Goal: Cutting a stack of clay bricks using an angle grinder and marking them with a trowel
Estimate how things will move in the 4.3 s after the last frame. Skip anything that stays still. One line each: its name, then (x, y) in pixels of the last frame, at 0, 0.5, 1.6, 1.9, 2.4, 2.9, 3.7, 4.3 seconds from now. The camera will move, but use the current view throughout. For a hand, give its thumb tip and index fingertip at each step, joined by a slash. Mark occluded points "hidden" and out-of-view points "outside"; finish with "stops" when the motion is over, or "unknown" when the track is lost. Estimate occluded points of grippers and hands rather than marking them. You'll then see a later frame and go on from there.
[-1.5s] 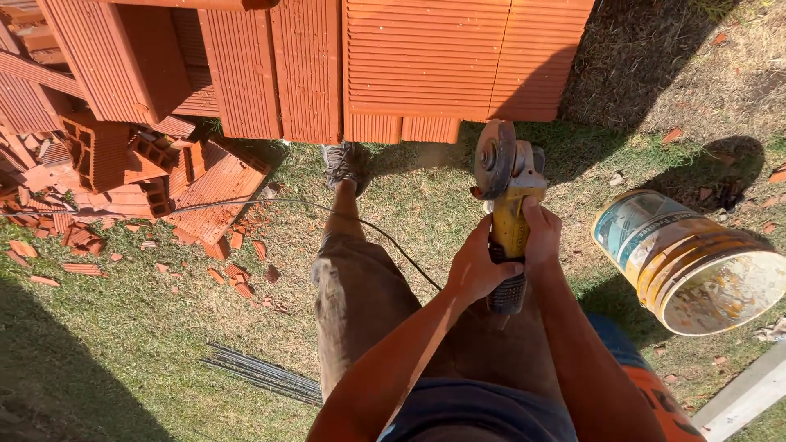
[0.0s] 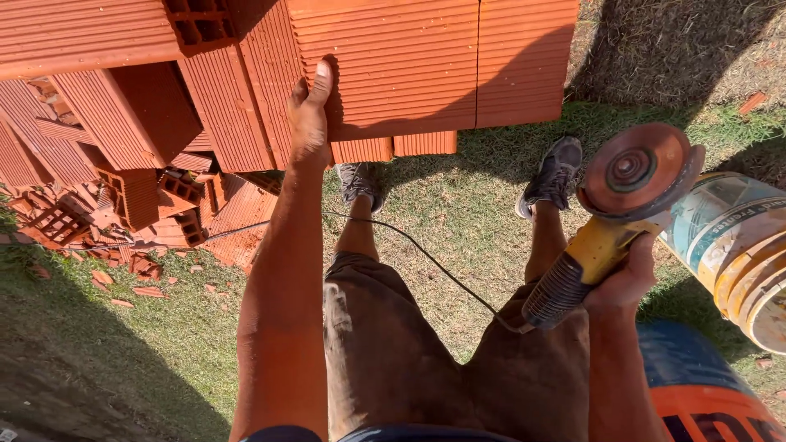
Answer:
yellow angle grinder: (604, 239) (621, 247) (624, 238) (613, 230) (624, 253) (613, 258) (545, 164) (555, 144)
ribbed hollow clay brick: (436, 59) (423, 76) (409, 37) outside (432, 72) (427, 90) stops
left hand: (328, 74)/(306, 78) (327, 127)/(320, 140) (365, 69)/(344, 23) (393, 47)/outside (425, 124)/(462, 13) (534, 331)/(498, 234) (572, 291)/(522, 191) (577, 272)/(532, 178)
right hand: (649, 236)/(617, 214) (671, 243)/(633, 218) (676, 233)/(633, 207) (666, 226)/(627, 200) (680, 251)/(636, 222) (671, 236)/(649, 246) (555, 138)/(540, 182) (578, 111)/(568, 139)

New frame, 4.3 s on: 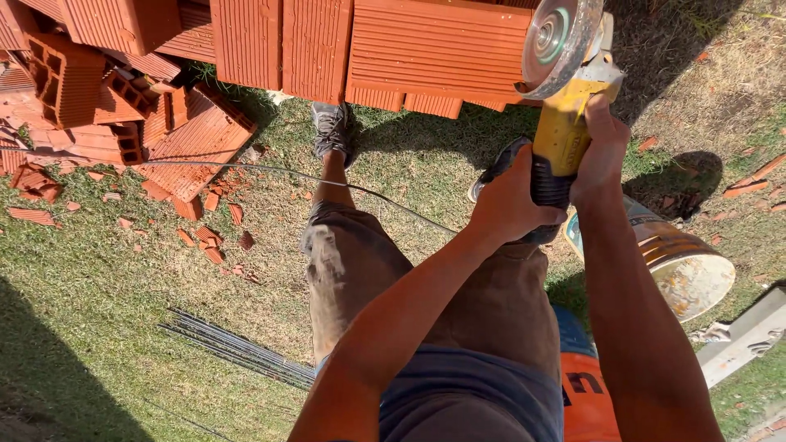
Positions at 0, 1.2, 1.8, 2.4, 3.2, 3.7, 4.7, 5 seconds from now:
yellow angle grinder: (567, 118) (560, 105) (556, 116) (548, 129) (544, 141) (540, 151) (529, 173) (525, 179)
left hand: (566, 217)/(539, 144) (561, 206)/(534, 140) (564, 214)/(531, 144) (555, 222)/(523, 153) (550, 235)/(517, 166) (547, 241)/(517, 172) (536, 255)/(511, 188) (529, 261)/(508, 193)
right hand: (594, 94)/(573, 118) (583, 79)/(567, 115) (570, 85)/(567, 115) (568, 101)/(556, 143) (561, 112)/(556, 157) (559, 118)/(545, 162) (544, 145)/(531, 173) (545, 156)/(531, 178)

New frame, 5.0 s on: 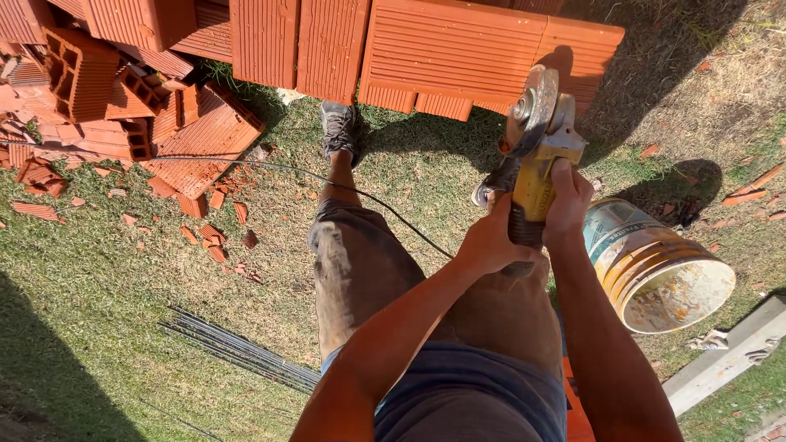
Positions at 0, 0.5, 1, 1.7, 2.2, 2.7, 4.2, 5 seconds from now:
yellow angle grinder: (536, 178) (519, 194) (523, 202) (593, 235) (594, 245) (579, 236) (528, 179) (538, 159)
ribbed hollow clay brick: (489, 54) (489, 54) (489, 54) (489, 61) (499, 76) (508, 31) (509, 24) (509, 24)
left hand: (539, 258)/(518, 192) (526, 265)/(503, 205) (527, 268)/(505, 207) (488, 80)/(568, 44) (500, 118)/(576, 55) (518, 28)/outside (526, 232)/(509, 182) (535, 217)/(519, 169)
right hand: (556, 156)/(541, 177) (532, 168)/(517, 192) (543, 183)/(532, 203) (631, 235)/(614, 213) (629, 250)/(615, 228) (615, 234)/(598, 226) (551, 158)/(537, 181) (560, 133)/(541, 156)

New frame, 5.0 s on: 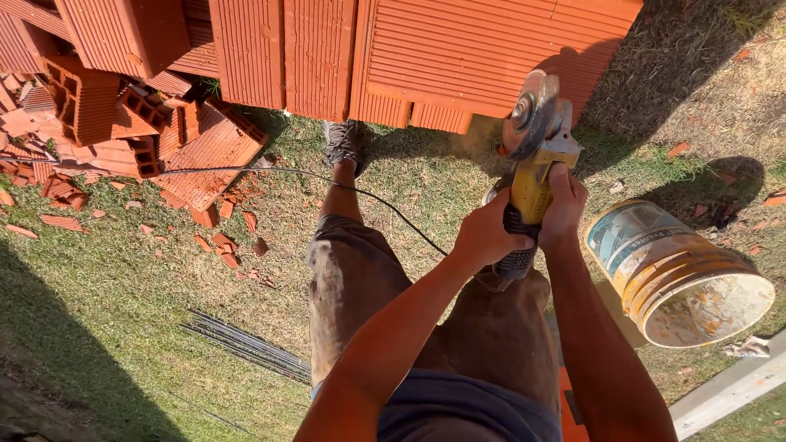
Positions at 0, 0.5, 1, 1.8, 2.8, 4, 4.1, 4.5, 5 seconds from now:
yellow angle grinder: (533, 182) (537, 176) (551, 156) (562, 131) (581, 86) (553, 140) (549, 148) (527, 190) (507, 216)
left hand: (531, 244)/(515, 189) (536, 240)/(519, 185) (553, 222)/(530, 167) (563, 204)/(540, 148) (580, 168)/(554, 114) (554, 215)/(539, 165) (551, 223)/(533, 168) (529, 250)/(514, 198) (504, 279)/(493, 228)
right hand: (554, 157)/(534, 181) (548, 143)/(538, 166) (571, 125)/(546, 155) (586, 108)/(572, 138) (605, 51)/(603, 86) (577, 114)/(559, 140) (573, 124)/(554, 149) (538, 162)/(533, 180) (523, 199)/(512, 218)

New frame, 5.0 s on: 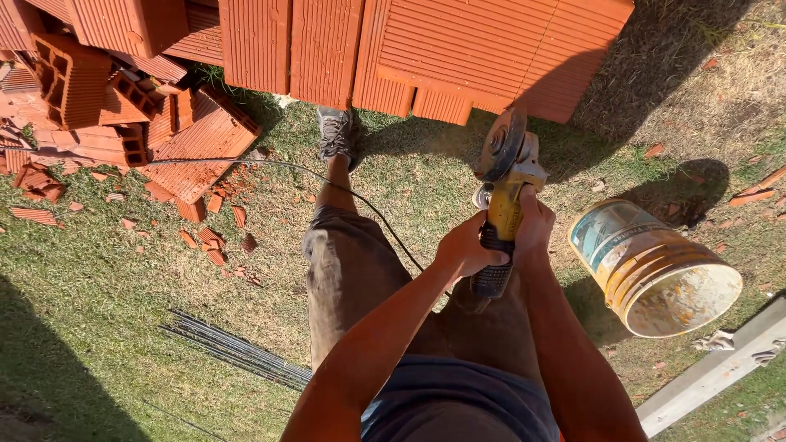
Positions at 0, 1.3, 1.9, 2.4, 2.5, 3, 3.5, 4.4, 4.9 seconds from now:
yellow angle grinder: (505, 203) (530, 200) (525, 198) (523, 192) (522, 190) (525, 176) (530, 164) (549, 136) (564, 109)
left hand: (504, 260)/(492, 213) (531, 271)/(504, 202) (528, 267)/(500, 198) (527, 260)/(500, 197) (527, 256)/(500, 194) (531, 246)/(508, 197) (536, 236)/(514, 187) (557, 216)/(531, 169) (574, 192)/(541, 139)
right hand: (520, 187)/(508, 206) (557, 181)/(536, 185) (548, 177)/(530, 194) (543, 169)/(525, 188) (541, 163)/(523, 182) (542, 147)/(525, 166) (549, 134)/(531, 159) (567, 104)/(545, 132) (589, 76)/(563, 107)

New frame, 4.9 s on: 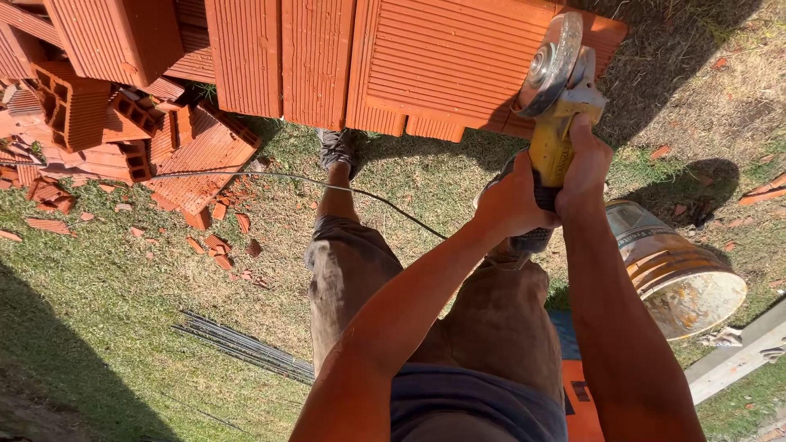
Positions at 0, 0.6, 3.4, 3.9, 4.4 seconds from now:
yellow angle grinder: (554, 138) (572, 106) outside stops
wooden-handled trowel: hidden hidden (674, 57) (651, 39) (640, 28)
left hand: (562, 223)/(531, 165) (575, 201)/(543, 143) outside outside outside/(368, 11)
right hand: (577, 108)/(553, 136) (595, 78)/(579, 97) (636, 91)/(644, 101) (622, 83)/(636, 43) (629, 22)/(622, 48)

